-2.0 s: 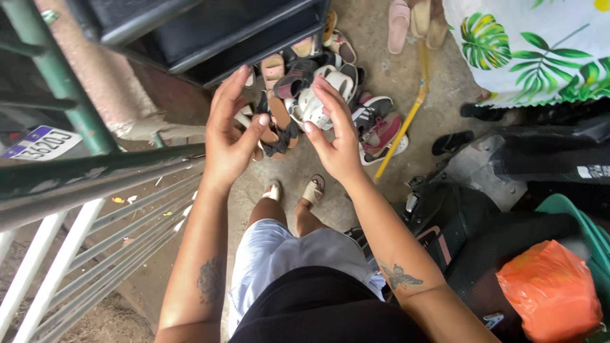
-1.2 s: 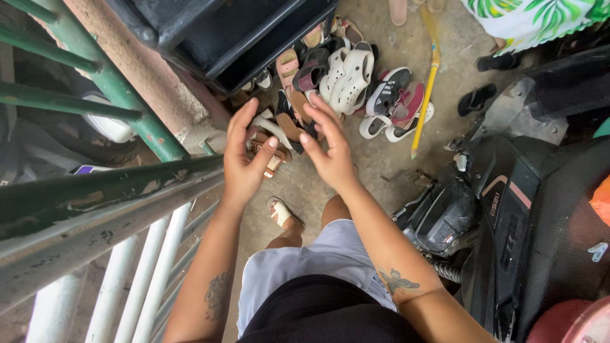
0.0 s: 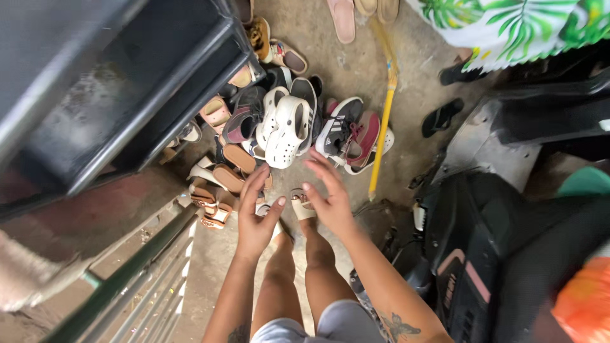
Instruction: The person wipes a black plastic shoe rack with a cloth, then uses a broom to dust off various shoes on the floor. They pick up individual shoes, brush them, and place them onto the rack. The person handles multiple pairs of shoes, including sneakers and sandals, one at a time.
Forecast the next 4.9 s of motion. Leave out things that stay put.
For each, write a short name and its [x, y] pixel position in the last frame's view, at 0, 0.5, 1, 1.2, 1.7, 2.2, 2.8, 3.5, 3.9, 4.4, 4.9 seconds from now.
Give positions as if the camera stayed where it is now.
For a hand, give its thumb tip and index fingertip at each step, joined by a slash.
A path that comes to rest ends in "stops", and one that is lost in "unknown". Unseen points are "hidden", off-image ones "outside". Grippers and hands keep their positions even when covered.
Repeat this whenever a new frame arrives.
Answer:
white perforated clog: [287, 131] [287, 131] [284, 141] [311, 126] [330, 132] [329, 125] stops
white perforated clog: [270, 116] [270, 116] [270, 116] [270, 116] [275, 127] [277, 131] [351, 83] [317, 26] stops
black and maroon sneaker: [245, 114] [245, 114] [245, 114] [245, 114] [245, 114] [240, 118] [206, 132] [206, 160] stops
pair of black sneakers with white soles: [276, 79] [276, 79] [276, 79] [276, 79] [276, 79] [276, 79] [276, 79] [256, 84] [260, 84] [286, 88] [320, 119]
left hand: [282, 200]/[267, 170] [281, 162]/[272, 143] [263, 136]/[255, 125] [268, 136]/[258, 126] [284, 142]/[257, 127] [258, 139]/[253, 130] [202, 155]/[194, 154] [255, 147]/[245, 128] [259, 147]/[250, 130] [277, 124]/[275, 111] [310, 135]/[313, 112]
right hand: [305, 186]/[305, 163] [283, 150]/[287, 135] [287, 148]/[293, 125] [308, 141]/[310, 122] [328, 136]/[327, 120] [278, 135]/[276, 117] [355, 73]/[364, 66] [245, 97]/[254, 78] [259, 92]/[260, 91] [285, 112]/[290, 103] [319, 129]/[321, 119]

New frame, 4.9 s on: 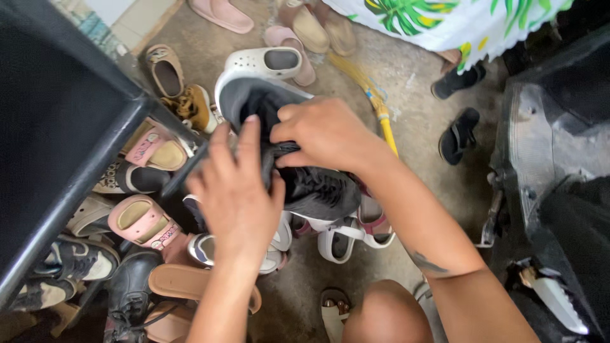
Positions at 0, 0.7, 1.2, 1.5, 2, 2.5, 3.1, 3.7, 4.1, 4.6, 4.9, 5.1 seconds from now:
pair of black sneakers with white soles: [291, 157] [315, 179] [304, 180] [313, 151] hidden hidden hidden hidden hidden hidden hidden hidden
yellow-handled straw broom: [388, 133] [390, 156] [415, 134] [438, 133] outside hidden hidden hidden hidden hidden hidden hidden
left hand: [274, 179]/[253, 125] [274, 185]/[268, 169] [272, 183]/[276, 163] [271, 168]/[265, 168] outside unknown
right hand: [289, 165]/[285, 144] [385, 165]/[399, 169] [404, 172]/[412, 168] [439, 178]/[429, 182] outside unknown

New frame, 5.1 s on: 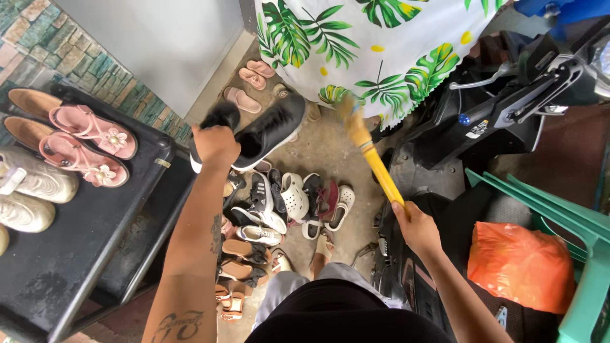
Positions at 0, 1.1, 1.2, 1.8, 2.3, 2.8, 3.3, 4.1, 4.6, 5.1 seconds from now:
pair of black sneakers with white soles: [248, 131] [243, 114] [247, 124] [249, 137] [256, 138] [250, 131] [263, 124] [270, 135] [270, 123] [261, 127]
yellow-handled straw broom: [389, 186] [391, 205] [391, 182] [363, 202] [381, 196] [364, 202] [364, 227] [363, 167] [385, 129] [377, 154]
left hand: [231, 143]/[226, 143] [229, 131]/[226, 126] [232, 135]/[229, 129] [236, 142]/[233, 135] [249, 145]/[247, 134] [248, 137]/[246, 136] [253, 141]/[240, 141] [263, 140]/[249, 139] [258, 139]/[241, 137] [248, 137]/[230, 133]
right hand: [392, 207]/[400, 217] [392, 221]/[391, 233] [396, 219]/[388, 221] [370, 217]/[377, 224] [388, 223]/[386, 232] [383, 241]/[383, 247] [386, 257]/[388, 256] [376, 181]/[386, 177] [393, 158]/[398, 164] [398, 166]/[407, 167]

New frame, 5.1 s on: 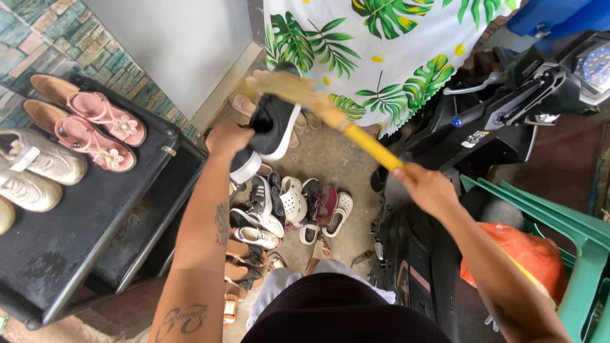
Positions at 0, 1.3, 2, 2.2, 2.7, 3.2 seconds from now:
pair of black sneakers with white soles: [267, 126] [245, 99] [236, 96] [239, 89] [236, 130] [251, 156]
yellow-handled straw broom: [379, 154] [389, 159] [401, 207] [419, 172] [384, 141] [329, 155]
left hand: [254, 135]/[237, 131] [257, 105]/[267, 104] [260, 112]/[255, 109] [250, 125]/[237, 125] [226, 146]/[224, 142] [234, 169]/[234, 162]
right hand: [399, 166]/[408, 168] [430, 207]/[436, 201] [425, 222]/[432, 216] [446, 206]/[451, 206] [404, 170]/[413, 163] [341, 161]/[351, 154]

